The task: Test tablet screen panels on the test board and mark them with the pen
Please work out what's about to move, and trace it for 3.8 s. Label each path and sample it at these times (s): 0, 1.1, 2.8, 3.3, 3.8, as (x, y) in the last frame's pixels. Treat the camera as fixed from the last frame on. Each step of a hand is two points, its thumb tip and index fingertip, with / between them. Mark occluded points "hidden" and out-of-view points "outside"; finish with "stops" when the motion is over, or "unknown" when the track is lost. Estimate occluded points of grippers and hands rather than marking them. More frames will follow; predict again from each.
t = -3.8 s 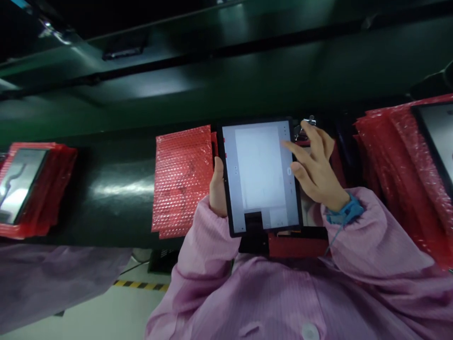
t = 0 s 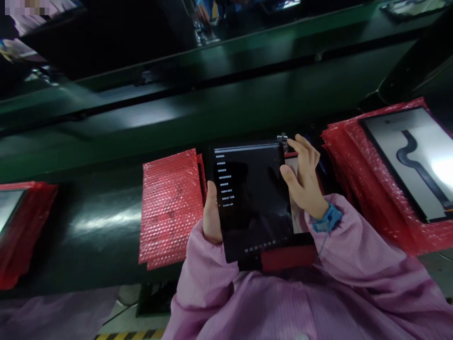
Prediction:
tablet screen panel: (253, 199) (246, 203) (272, 170) stops
left hand: (212, 179)/(239, 175) (208, 180)/(242, 169) (235, 151)/(249, 142) unknown
right hand: (282, 167)/(286, 142) (264, 189)/(259, 161) unknown

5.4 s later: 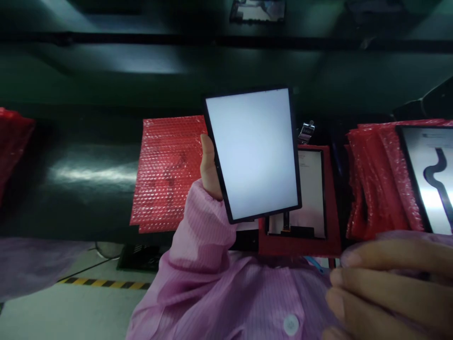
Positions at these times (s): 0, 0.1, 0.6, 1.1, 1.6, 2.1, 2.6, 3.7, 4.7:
tablet screen panel: (255, 153) (252, 152) (265, 162) (265, 162) (268, 164) (269, 165) stops
clear protective film: hidden hidden hidden hidden hidden hidden hidden (274, 166) (303, 162)
left hand: (202, 132)/(241, 116) (202, 132)/(245, 122) (211, 137)/(250, 131) (214, 136)/(255, 132) (219, 139)/(258, 138) (223, 142)/(258, 141) (220, 140)/(257, 132) (222, 140)/(265, 138) (228, 138)/(269, 121)

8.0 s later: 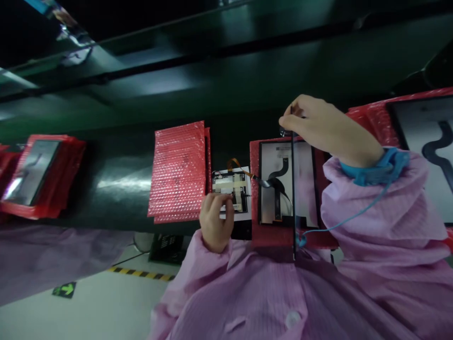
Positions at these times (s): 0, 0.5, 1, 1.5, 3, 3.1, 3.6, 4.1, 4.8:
tablet screen panel: (293, 189) (295, 182) (300, 187) (330, 201) (283, 182) (281, 183) (273, 181) (273, 181) (281, 182)
left hand: (228, 200)/(234, 200) (239, 210)/(246, 196) (238, 210)/(243, 194) (235, 203)/(234, 188) (238, 179)/(243, 176) (239, 177)/(243, 170) (240, 175)/(241, 178) (242, 175)/(242, 180) (231, 184)/(210, 161)
right hand: (281, 120)/(285, 123) (278, 118)/(283, 123) (288, 118)/(288, 120) (353, 123)/(331, 110) (300, 143)/(307, 133) (287, 146)/(295, 136) (250, 180)/(250, 183) (246, 177)/(247, 183) (297, 138)/(293, 141)

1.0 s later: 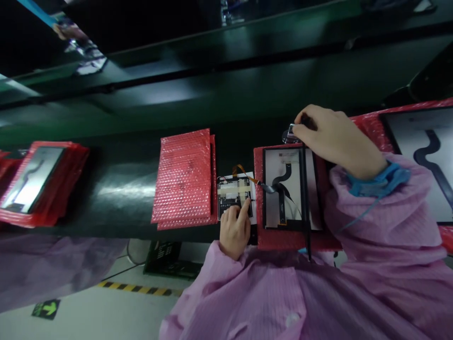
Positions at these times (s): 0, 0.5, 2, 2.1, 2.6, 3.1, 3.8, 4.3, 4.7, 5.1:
tablet screen panel: (306, 191) (337, 202) (286, 187) (285, 187) (279, 186) (279, 186) (285, 187) (286, 187) (283, 192) (250, 201)
left hand: (244, 214)/(248, 199) (241, 208)/(241, 193) (244, 184)/(249, 182) (246, 182)/(249, 176) (247, 180)/(247, 183) (248, 180)/(248, 185) (240, 188)/(221, 167) (279, 222)/(266, 194) (270, 217)/(264, 198) (232, 219)/(221, 198)
right hand: (293, 127)/(293, 129) (354, 132)/(334, 121) (302, 150)/(308, 140) (290, 152)/(297, 143) (256, 185)/(256, 188) (252, 182)/(253, 188) (299, 145)/(295, 148) (306, 145)/(311, 147) (306, 144)/(310, 147) (322, 134)/(320, 136)

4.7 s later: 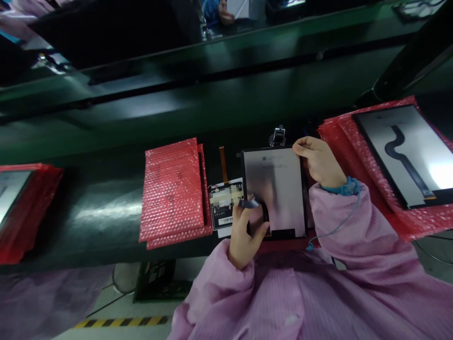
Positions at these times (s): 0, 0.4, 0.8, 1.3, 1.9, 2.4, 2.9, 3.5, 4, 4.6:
tablet screen panel: (275, 194) (243, 206) (166, 188) (172, 189) stops
blue pen: hidden hidden (309, 140) (309, 226) (256, 222) (203, 219) (167, 203) (181, 185) (302, 139) (311, 149)
small blue pen cap: hidden hidden hidden (274, 236) (248, 265) (157, 233) (146, 238) (146, 238) (153, 236) (178, 236)
left hand: (265, 220)/(257, 201) (226, 227)/(213, 206) (158, 195)/(133, 181) (210, 231)/(213, 218) (247, 271)/(245, 285) (162, 229)/(166, 223) (146, 236)/(159, 228) (148, 236)/(160, 228) (160, 231)/(162, 225) (188, 228)/(182, 223)
right hand: (290, 146)/(295, 148) (304, 135)/(303, 137) (311, 151)/(308, 146) (283, 226)/(294, 230) unknown

